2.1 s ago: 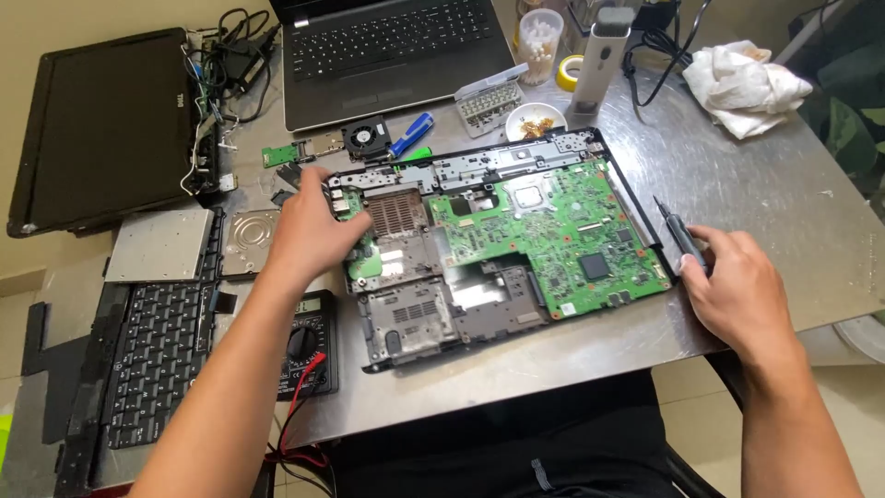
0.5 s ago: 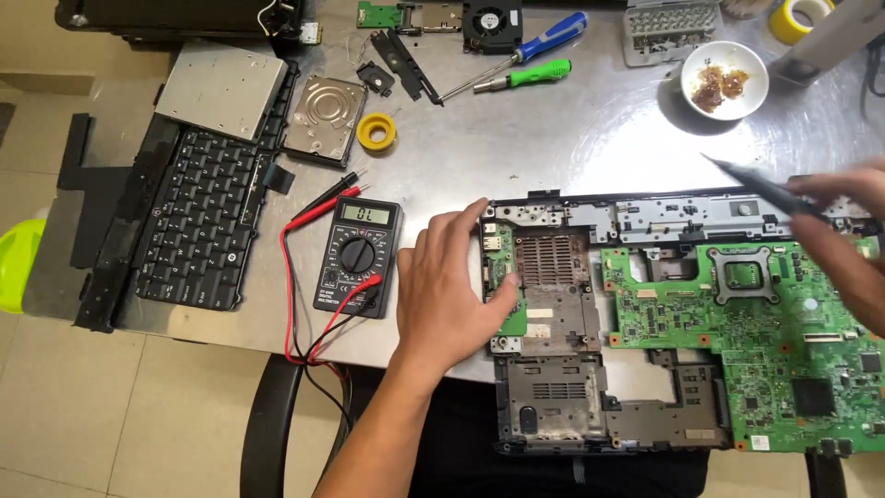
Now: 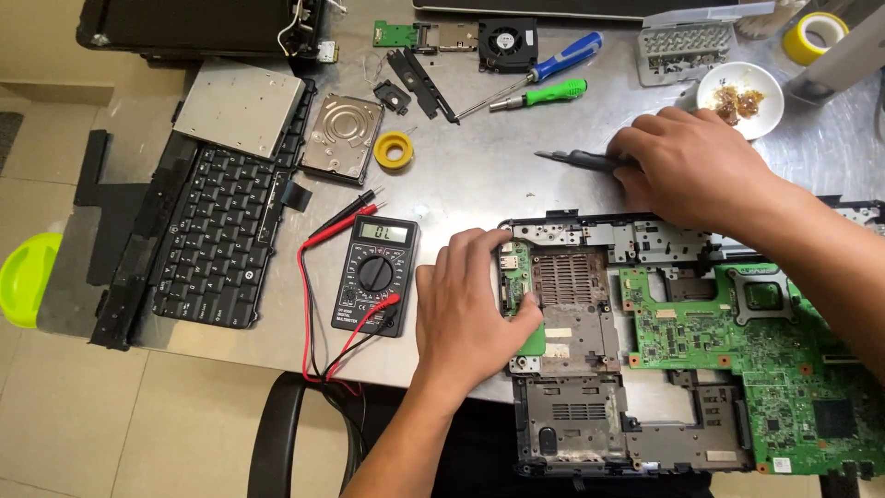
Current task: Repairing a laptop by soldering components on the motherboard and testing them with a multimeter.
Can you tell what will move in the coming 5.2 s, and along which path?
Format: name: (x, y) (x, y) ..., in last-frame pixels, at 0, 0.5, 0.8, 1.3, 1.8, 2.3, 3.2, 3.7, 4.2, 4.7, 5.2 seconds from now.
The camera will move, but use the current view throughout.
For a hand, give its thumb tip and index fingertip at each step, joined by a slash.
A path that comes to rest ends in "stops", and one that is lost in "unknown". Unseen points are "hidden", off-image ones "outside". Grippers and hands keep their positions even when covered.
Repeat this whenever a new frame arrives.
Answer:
blue-handled screwdriver: (541, 72) (541, 72) (538, 73) (559, 52) (784, 59) outside outside (732, 124) (767, 86) (722, 112) (703, 131)
left hand: (529, 298)/(506, 239) (538, 299)/(507, 230) (541, 300)/(508, 233) (540, 325)/(517, 241) (538, 321)/(522, 258) (537, 321)/(524, 261) (531, 314)/(525, 259) (535, 301)/(521, 247) (535, 304)/(516, 243) (541, 306)/(509, 232) (532, 304)/(507, 232)
right hand: (615, 175)/(616, 151) (578, 69)/(564, 43) (567, 66)/(553, 47) (585, 44)/(577, 38) (807, 98)/(819, 55) outside outside (765, 141)/(799, 129) (795, 81)/(804, 64) (758, 117)/(768, 105) (738, 146)/(748, 122)

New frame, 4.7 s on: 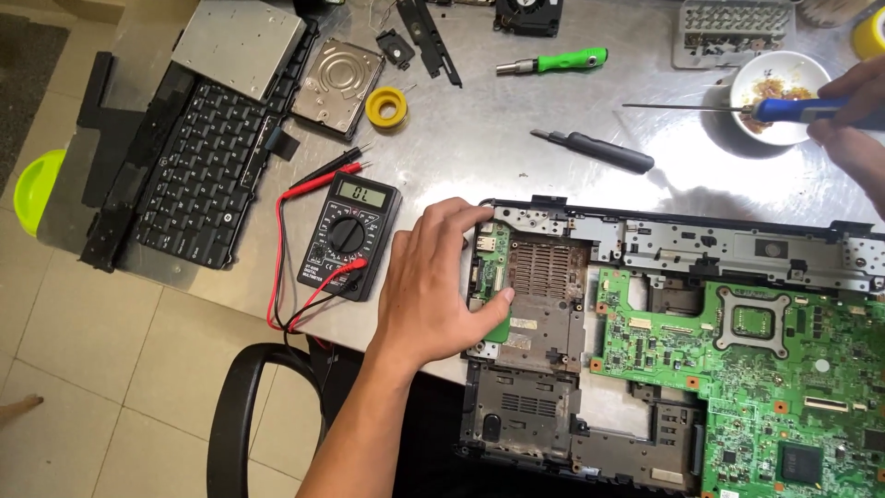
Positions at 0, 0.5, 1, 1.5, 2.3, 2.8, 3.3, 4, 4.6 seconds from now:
blue-handled screwdriver: (769, 109) (733, 129) (717, 151) (700, 160) (689, 165) stops
left hand: (507, 296)/(485, 213) (497, 292)/(481, 212) (493, 285)/(495, 230) (443, 270)/(448, 240) (476, 360)/(454, 273) (482, 361)/(459, 272) (483, 356)/(462, 269) (490, 351)/(463, 263) (493, 357)/(465, 264)
right hand: (810, 120)/(827, 108) (771, 151)/(789, 125) (749, 186)/(768, 145) (728, 186)/(745, 156) (499, 342)/(489, 268) (482, 325)/(484, 277) (477, 314)/(484, 282) (476, 314)/(488, 275) (492, 353)/(493, 287)

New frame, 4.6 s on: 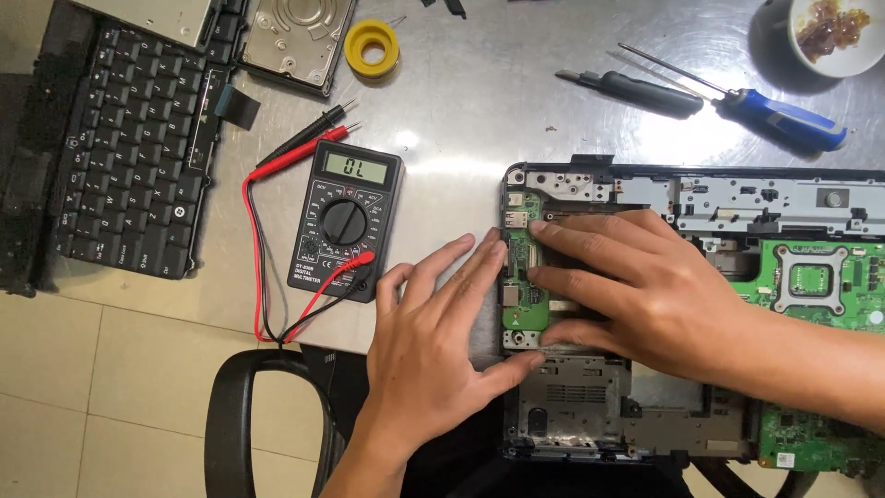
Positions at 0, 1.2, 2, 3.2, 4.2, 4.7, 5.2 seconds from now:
left hand: (542, 349)/(499, 245) (546, 358)/(515, 304) (545, 357)/(521, 321) (545, 370)/(533, 325) (537, 349)/(532, 308) (539, 350)/(536, 309) (528, 341)/(530, 304)
right hand: (540, 345)/(535, 270) (537, 340)/(537, 266) (570, 322)/(547, 290) (566, 327)/(537, 284) outside unknown

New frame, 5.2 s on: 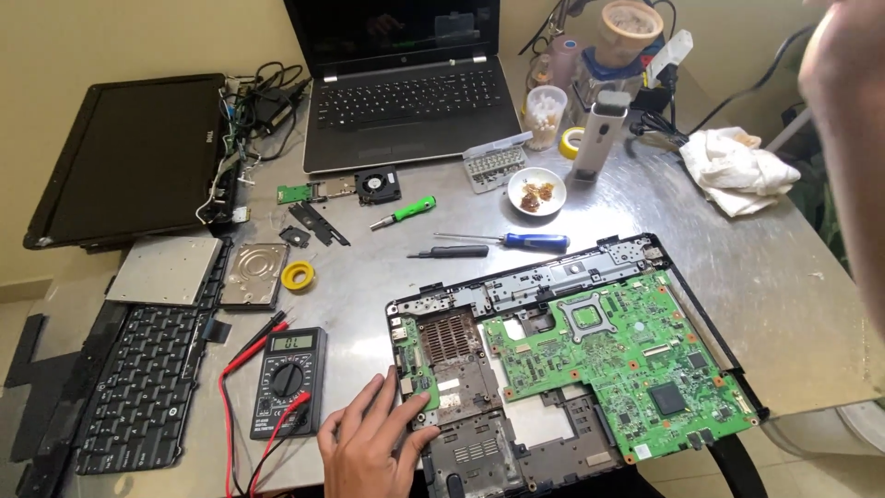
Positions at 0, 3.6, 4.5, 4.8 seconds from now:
green-handled soldering iron: hidden hidden (596, 269) (513, 271)
small yellow solder wire spool: (299, 275) (370, 422) (389, 421) (395, 416)
left hand: (436, 426)/(431, 398) (387, 404)/(390, 404) (402, 396)/(401, 400) (408, 396)/(401, 398)

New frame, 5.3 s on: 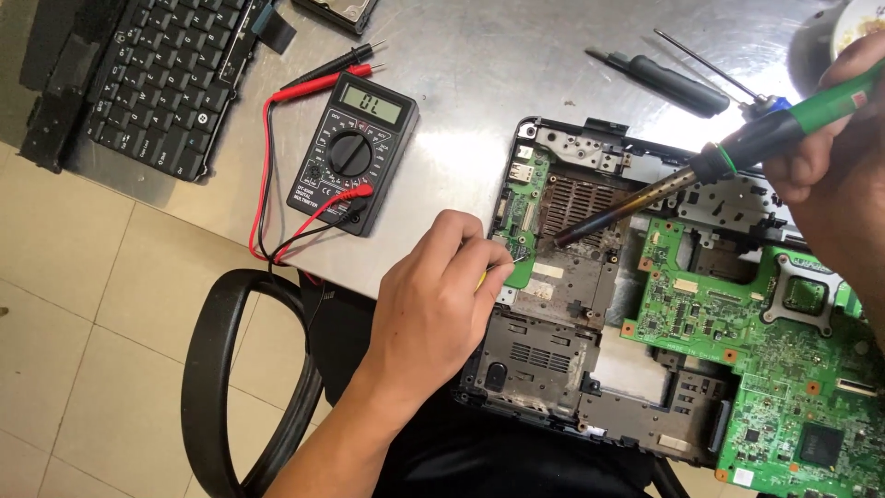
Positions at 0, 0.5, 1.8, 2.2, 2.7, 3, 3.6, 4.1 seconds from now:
green-handled soldering iron: (719, 160) (701, 152) (674, 138) (674, 138) (673, 136) (669, 137) (663, 132) (656, 124)
left hand: (503, 261)/(493, 266) (502, 261)/(497, 265) (496, 256)/(499, 261) (490, 246)/(496, 261) (480, 244)/(495, 264) (474, 242)/(493, 264) (484, 236)/(496, 261) (483, 236)/(500, 259)
right hand: (879, 98)/(823, 97) (884, 50)/(810, 87) (821, 6)/(759, 40) outside/(761, 37) outside/(757, 38) outside/(747, 41) outside/(736, 43) outside/(727, 45)

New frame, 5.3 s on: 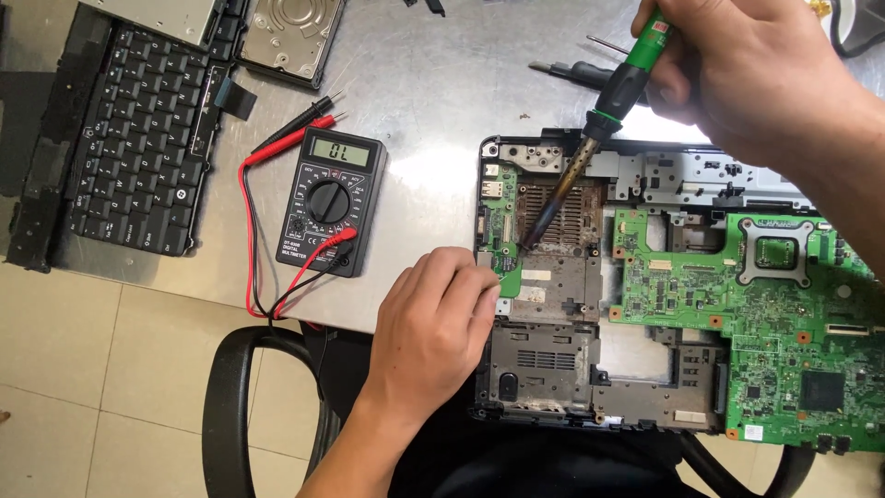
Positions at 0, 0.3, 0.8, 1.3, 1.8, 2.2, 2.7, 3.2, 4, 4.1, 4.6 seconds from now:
right hand: outside/(647, 41) outside/(646, 43) outside/(646, 49) (663, 50)/(654, 54) (642, 45)/(638, 53) (649, 33)/(648, 43) (657, 32)/(659, 58) (656, 48)/(646, 46) (660, 57)/(649, 43) (669, 61)/(653, 44) (668, 63)/(656, 44)

